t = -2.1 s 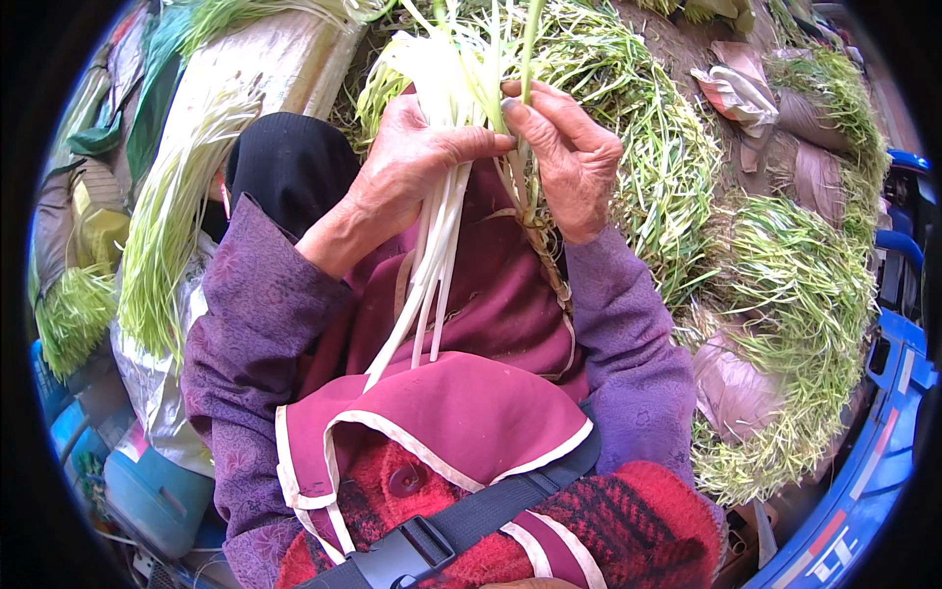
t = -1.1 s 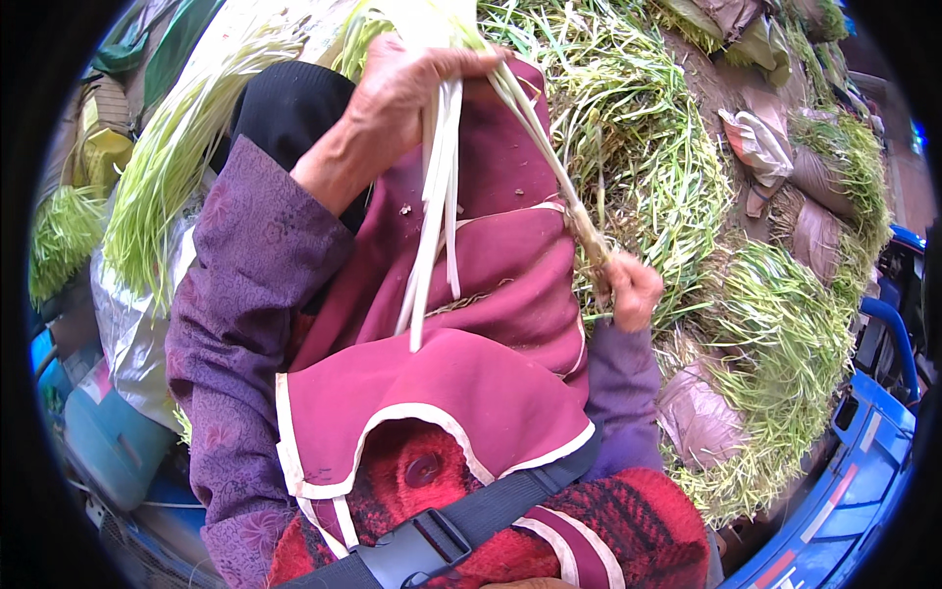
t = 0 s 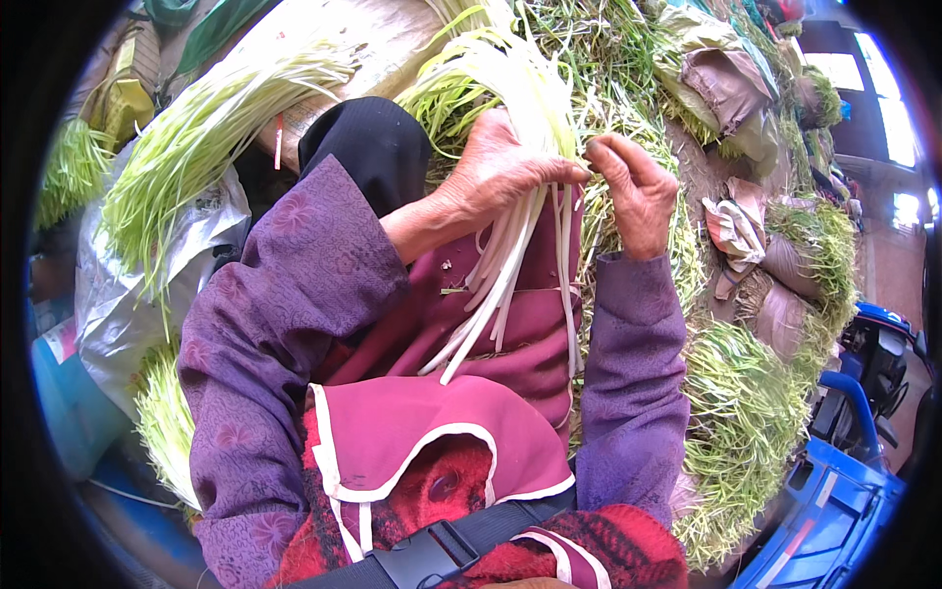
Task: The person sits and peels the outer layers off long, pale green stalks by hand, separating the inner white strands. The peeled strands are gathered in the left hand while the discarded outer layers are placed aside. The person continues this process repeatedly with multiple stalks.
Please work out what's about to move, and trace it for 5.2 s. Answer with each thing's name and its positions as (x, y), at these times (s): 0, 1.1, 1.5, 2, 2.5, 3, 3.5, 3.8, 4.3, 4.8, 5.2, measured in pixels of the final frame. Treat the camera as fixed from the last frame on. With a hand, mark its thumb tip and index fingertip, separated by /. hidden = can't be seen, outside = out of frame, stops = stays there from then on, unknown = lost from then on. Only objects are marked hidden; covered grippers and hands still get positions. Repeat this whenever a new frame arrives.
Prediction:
bunch of pale green stalks: (536, 133) (540, 121) (553, 132) (559, 143) (540, 147) (542, 161) (490, 102) (452, 98) (337, 80) (321, 83) (331, 75)
thin pale leaf strip: (578, 184) (646, 240) hidden hidden hidden hidden hidden hidden hidden hidden hidden
pair of white stalks: hidden hidden hidden hidden hidden (562, 256) (534, 190) (577, 157) (689, 92) (662, 26) (556, 74)
left hand: (583, 170)/(577, 150) (581, 163)/(569, 155) (584, 180)/(576, 157) (577, 198)/(576, 170) (587, 188)/(576, 171) (580, 192)/(574, 183) (539, 120)/(534, 108) (499, 113)/(499, 108) (356, 68)/(387, 58) (350, 63)/(374, 50) (370, 68)/(390, 52)
right hand: (593, 154)/(596, 146) (719, 226)/(715, 220) (683, 224)/(691, 218) (582, 58)/(559, 46) (682, 113)/(680, 95) (637, 159)/(632, 155) (516, 277)/(524, 228) (595, 228)/(577, 225) (711, 134)/(697, 124) (685, 40)/(678, 35) (568, 71)/(582, 75)

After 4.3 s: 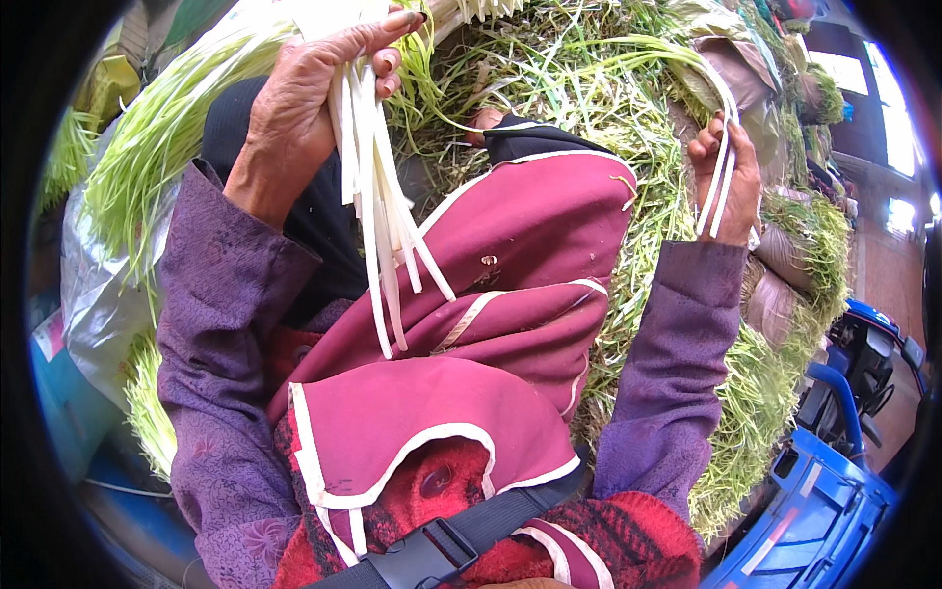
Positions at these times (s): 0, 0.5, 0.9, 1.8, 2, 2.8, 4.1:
bunch of pale green stalks: (347, 37) (330, 36) (345, 25) (474, 37) (491, 43) (441, 41) (400, 28)
pair of white stalks: (714, 81) (689, 12) (572, 48) hidden hidden hidden hidden
left hand: (373, 23)/(405, 16) (367, 17)/(391, 7) (392, 23)/(409, 10) (502, 69)/(518, 56) (523, 78)/(541, 72) (489, 67)/(485, 49) (425, 2)/(460, 11)
right hand: (733, 125)/(719, 113) (711, 29)/(704, 23) (586, 46)/(598, 51) (580, 66)/(588, 47) (590, 64)/(594, 49) (646, 86)/(667, 70) (598, 105)/(594, 111)

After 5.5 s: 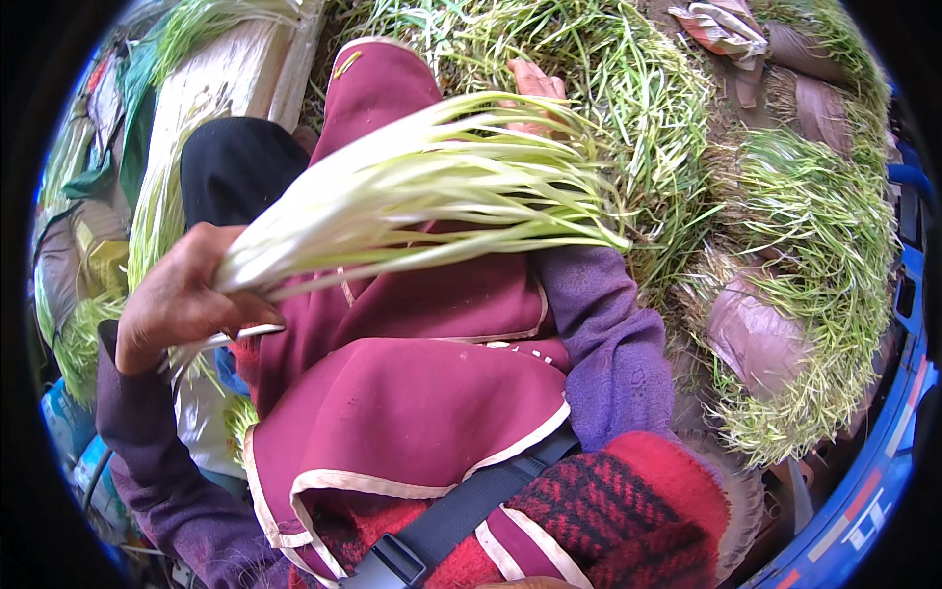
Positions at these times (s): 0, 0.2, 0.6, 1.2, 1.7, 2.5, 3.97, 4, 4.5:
bunch of pale green stalks: (390, 191) (377, 193) (354, 193) (363, 257) (315, 285) (332, 259) (375, 247) (379, 245) (380, 253)
left hand: (272, 324)/(284, 274) (237, 286)/(230, 239) (169, 278)/(155, 232) (233, 388)/(222, 343) (220, 370)/(189, 313) (315, 180)/(301, 178) (361, 145)/(367, 156) (363, 147)/(370, 157) (377, 172)/(373, 163)
right hand: (497, 94)/(507, 60) (478, 123)/(489, 120) (474, 119)/(481, 114) (521, 169)/(516, 157) (631, 168)/(630, 162) (615, 193)/(616, 179) (465, 72)/(474, 73) (475, 72)/(487, 78) (580, 113)/(580, 95)

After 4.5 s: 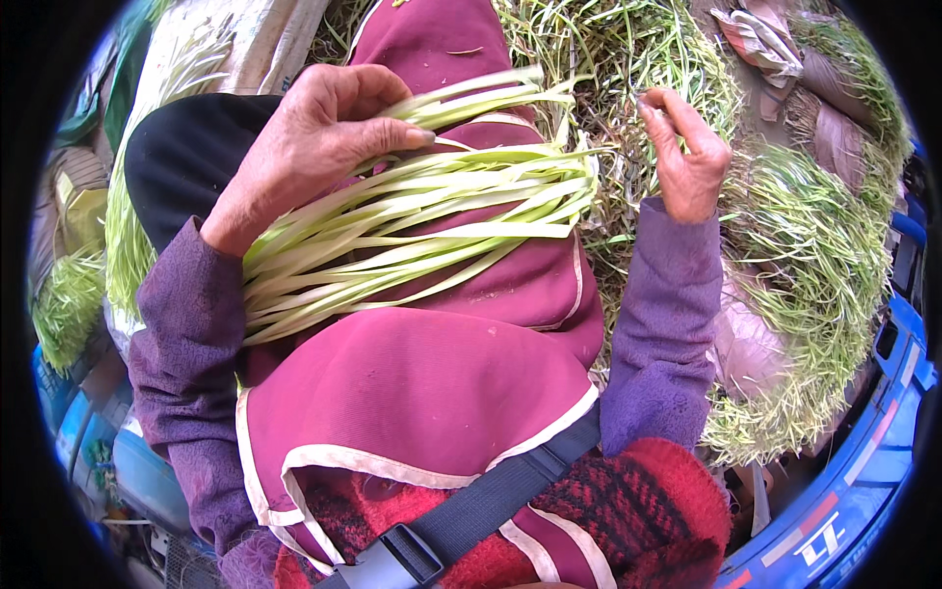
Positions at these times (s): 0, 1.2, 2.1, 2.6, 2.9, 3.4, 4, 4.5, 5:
bunch of pale green stalks: (405, 224) (396, 212) (416, 215) (415, 217) (429, 223) (414, 232) (400, 239) (415, 234) (435, 213)
left hand: (424, 132)/(415, 119) (485, 85)/(463, 85) (502, 72)/(501, 77) outside (453, 160)/(421, 142) (448, 147)/(420, 133) (432, 187)/(427, 166) (429, 192)/(426, 128) (427, 209)/(446, 147)
right hand: (644, 108)/(647, 89) (645, 105)/(665, 80) (583, 95)/(594, 106) (633, 182)/(642, 138) (573, 154)/(567, 139) (597, 129)/(600, 93) (502, 144)/(506, 129) (696, 114)/(705, 105) (551, 113)/(539, 93)

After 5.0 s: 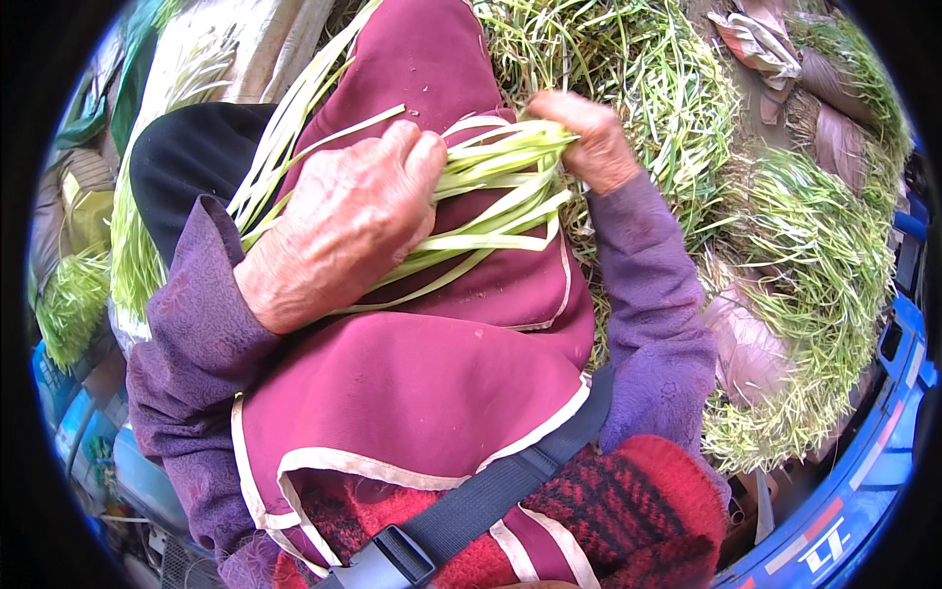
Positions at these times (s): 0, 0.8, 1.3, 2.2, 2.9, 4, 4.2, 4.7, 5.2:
bunch of pale green stalks: (419, 214) (328, 189) (297, 207) (379, 133) (395, 127) (369, 189) (378, 195) (346, 171) (343, 177)
left hand: (415, 212)/(432, 150) (376, 99)/(384, 95) (390, 101)/(389, 117) (537, 33)/(522, 50) (533, 43)/(517, 53) (520, 80)/(510, 93) (525, 83)/(517, 94) (526, 51)/(519, 60) outside/(476, 1)
right hand: (541, 118)/(529, 98) (489, 112)/(493, 76) (593, 63)/(599, 43) (629, 96)/(641, 75) (583, 74)/(573, 47) (526, 55)/(525, 39) (541, 41)/(553, 53) (722, 206)/(739, 182) (655, 195)/(660, 189)

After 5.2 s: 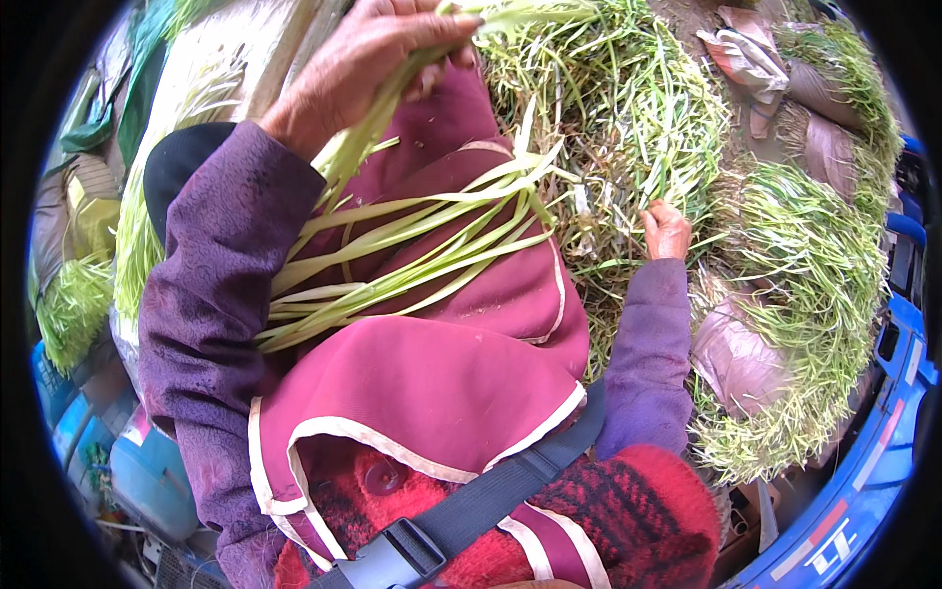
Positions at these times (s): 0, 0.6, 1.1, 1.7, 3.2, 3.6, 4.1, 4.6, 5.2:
bunch of pale green stalks: (361, 199) (317, 247) (347, 263) (388, 233) (340, 195) (339, 191) (330, 191) (332, 188) (349, 204)
left hand: (474, 22)/(475, 36) (335, 40)/(335, 34) (380, 176)/(373, 164) (442, 274)/(432, 192) (420, 113)/(413, 138) (410, 96)/(415, 116) (407, 100)/(404, 90) (408, 114)/(407, 103) (422, 136)/(424, 123)
right hand: (646, 214)/(651, 209) (611, 219)/(616, 201) (603, 201)/(608, 183) (595, 176)/(600, 157) (504, 76)/(497, 25) (528, 101)/(533, 62) (539, 112)/(533, 86) (450, 134)/(436, 102) (520, 72)/(537, 28)

